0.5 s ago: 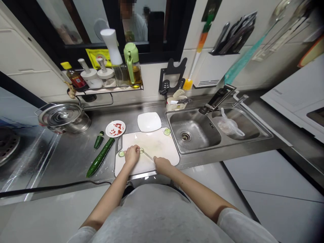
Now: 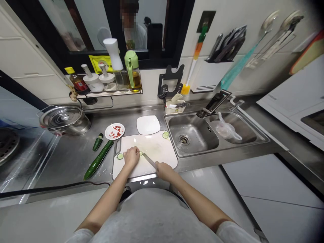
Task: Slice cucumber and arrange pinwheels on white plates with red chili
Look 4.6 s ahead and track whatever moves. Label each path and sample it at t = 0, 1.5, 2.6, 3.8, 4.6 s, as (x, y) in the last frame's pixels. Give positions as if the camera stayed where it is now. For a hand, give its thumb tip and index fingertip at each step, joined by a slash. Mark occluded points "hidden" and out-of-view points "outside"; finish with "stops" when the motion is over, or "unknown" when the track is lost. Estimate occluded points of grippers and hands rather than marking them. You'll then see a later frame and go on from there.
cleaver with black handle: (151, 162) (154, 159) (168, 147) stops
white square plate: (148, 125) (148, 125) (148, 125) (149, 124) (142, 149)
left hand: (137, 152)/(138, 152) (118, 155)/(119, 153) (135, 153)/(136, 151) (142, 128)/(142, 129) (133, 155)/(131, 159)
right hand: (159, 169)/(157, 167) (160, 164)/(159, 164) (169, 147)/(171, 143) (169, 147)/(171, 142) (158, 147)/(157, 146)

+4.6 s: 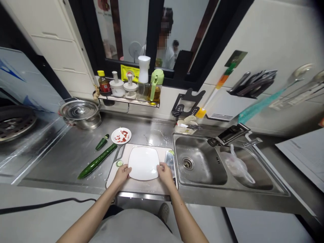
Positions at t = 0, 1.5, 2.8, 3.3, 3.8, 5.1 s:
white square plate: (144, 163) (143, 170) stops
left hand: (133, 167)/(129, 171) (129, 173)/(126, 176) unknown
right hand: (159, 165)/(159, 164) (162, 177)/(158, 171) unknown

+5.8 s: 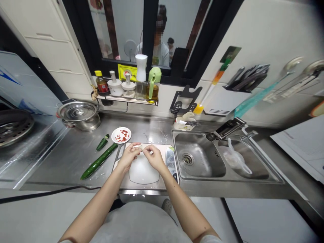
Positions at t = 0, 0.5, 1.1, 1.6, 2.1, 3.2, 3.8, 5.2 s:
thin cucumber slice: (141, 150) (142, 150) (145, 153) stops
left hand: (142, 149)/(140, 144) (142, 150)/(141, 145) (143, 154)/(145, 149) (143, 153)/(145, 150) (143, 154)/(146, 152) (143, 155)/(145, 152) (140, 154)/(141, 151) (121, 162)/(123, 161)
right hand: (145, 150)/(144, 152) (145, 153)/(144, 155) (146, 156)/(146, 158) (147, 155)/(148, 155) (148, 156)/(148, 155) (147, 159)/(146, 158) (150, 156)/(150, 153) (145, 164)/(143, 161)

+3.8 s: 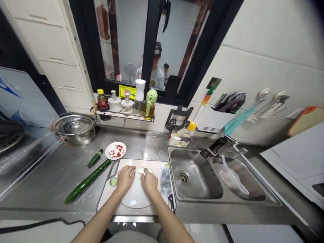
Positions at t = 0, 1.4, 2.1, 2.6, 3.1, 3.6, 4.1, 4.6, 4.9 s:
thin cucumber slice: hidden hidden hidden hidden (120, 174) (122, 176) (123, 178) (124, 178) (126, 178)
left hand: (133, 171)/(135, 168) (112, 181)/(114, 179) (113, 180)/(114, 176) (112, 179)/(113, 175) (110, 181)/(113, 179) (121, 176)/(119, 177) (122, 180)/(122, 179) (122, 179)/(123, 179) (123, 180)/(125, 178)
right hand: (144, 174)/(144, 170) (138, 183)/(136, 180) (115, 181)/(115, 179) (118, 177)/(115, 178) (122, 172)/(124, 172) (125, 176)/(125, 175) (125, 178)/(125, 180) (127, 178)/(126, 180) (128, 179)/(127, 180)

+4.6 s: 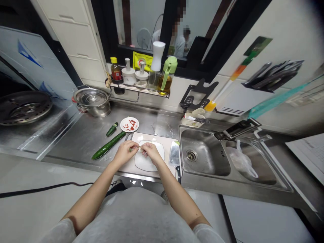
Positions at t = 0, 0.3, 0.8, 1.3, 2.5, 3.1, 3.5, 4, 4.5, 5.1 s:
thin cucumber slice: (140, 147) (141, 148) (146, 155) (152, 147) stops
left hand: (138, 148)/(139, 148) (139, 149)/(140, 148) (145, 154)/(145, 148) (149, 147)/(149, 146) (149, 146)/(149, 145) (150, 145)/(148, 146) (150, 145)/(148, 146) (149, 145)/(149, 146) (133, 144)/(133, 144) (123, 150)/(123, 149)
right hand: (142, 147)/(141, 149) (142, 148)/(142, 149) (147, 153)/(148, 155) (153, 147)/(154, 148) (155, 144)/(156, 143) (153, 149)/(154, 149) (153, 148)/(155, 149) (155, 146)/(157, 146) (162, 149)/(162, 151) (165, 156)/(164, 159)

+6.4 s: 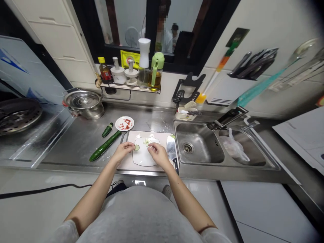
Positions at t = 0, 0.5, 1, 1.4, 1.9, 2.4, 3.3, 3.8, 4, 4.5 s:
thin cucumber slice: (137, 148) (143, 149) (144, 150) (146, 149) (154, 157) (156, 149) stops
left hand: (136, 147)/(134, 147) (142, 148)/(141, 148) (141, 149)/(143, 150) (143, 149)/(144, 148) (154, 153)/(152, 149) (155, 150)/(156, 145) stops
right hand: (150, 148)/(148, 146) (145, 148)/(144, 150) (146, 148)/(145, 150) (147, 148)/(147, 150) (156, 155)/(155, 156) (159, 152)/(159, 153) (158, 154)/(157, 153) (158, 154)/(157, 153) (158, 154)/(157, 153) (159, 153)/(159, 150)

